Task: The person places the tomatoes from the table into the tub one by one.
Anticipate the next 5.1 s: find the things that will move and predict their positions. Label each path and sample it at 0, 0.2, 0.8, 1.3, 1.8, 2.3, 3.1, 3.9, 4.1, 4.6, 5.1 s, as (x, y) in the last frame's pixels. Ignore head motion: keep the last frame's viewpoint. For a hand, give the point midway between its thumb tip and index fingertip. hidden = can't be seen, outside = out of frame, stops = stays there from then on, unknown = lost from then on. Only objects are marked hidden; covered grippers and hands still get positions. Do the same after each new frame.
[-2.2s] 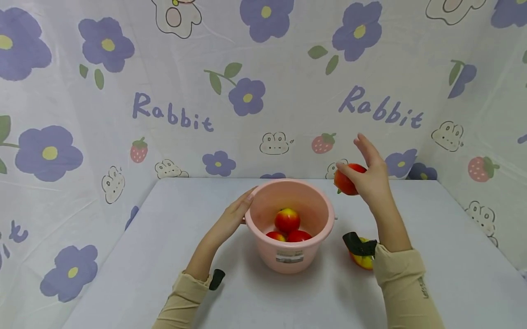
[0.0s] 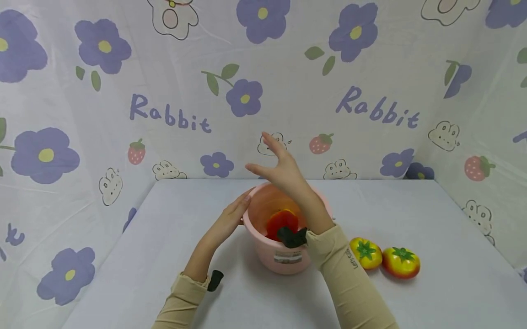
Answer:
red and yellow tomato: (366, 253) (366, 253) (366, 253) (366, 253) (366, 253) (366, 253) (357, 251) (352, 229) (354, 225) (354, 211) (345, 191)
right hand: (260, 150) (263, 151) (291, 153) (323, 161) (341, 178) (347, 204) (346, 215) (347, 194) (347, 191) (348, 177) (340, 157)

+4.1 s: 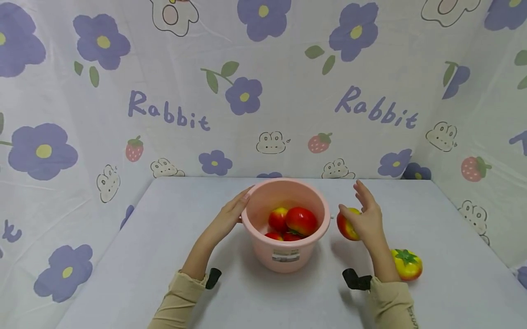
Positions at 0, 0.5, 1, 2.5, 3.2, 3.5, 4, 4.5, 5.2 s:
red and yellow tomato: (352, 224) (352, 210) (343, 190) (277, 165) (266, 223) stops
right hand: (346, 190) (347, 176) (340, 156) (272, 132) (274, 150) (283, 155) (305, 159) (329, 175) (373, 210)

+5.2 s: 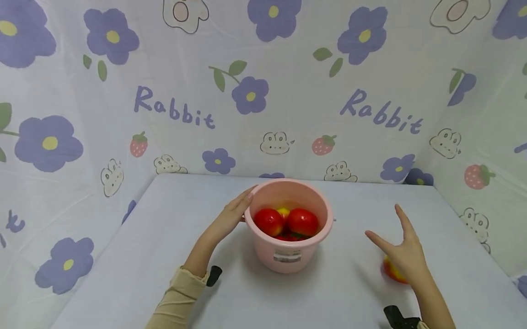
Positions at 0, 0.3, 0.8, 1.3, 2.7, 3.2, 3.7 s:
yellow and red tomato with green leaves: (398, 270) (398, 270) (400, 267) (397, 256) (357, 176) (332, 158) (306, 154)
right hand: (376, 213) (388, 226) (393, 237) (391, 227) (354, 156) (328, 140) (301, 135)

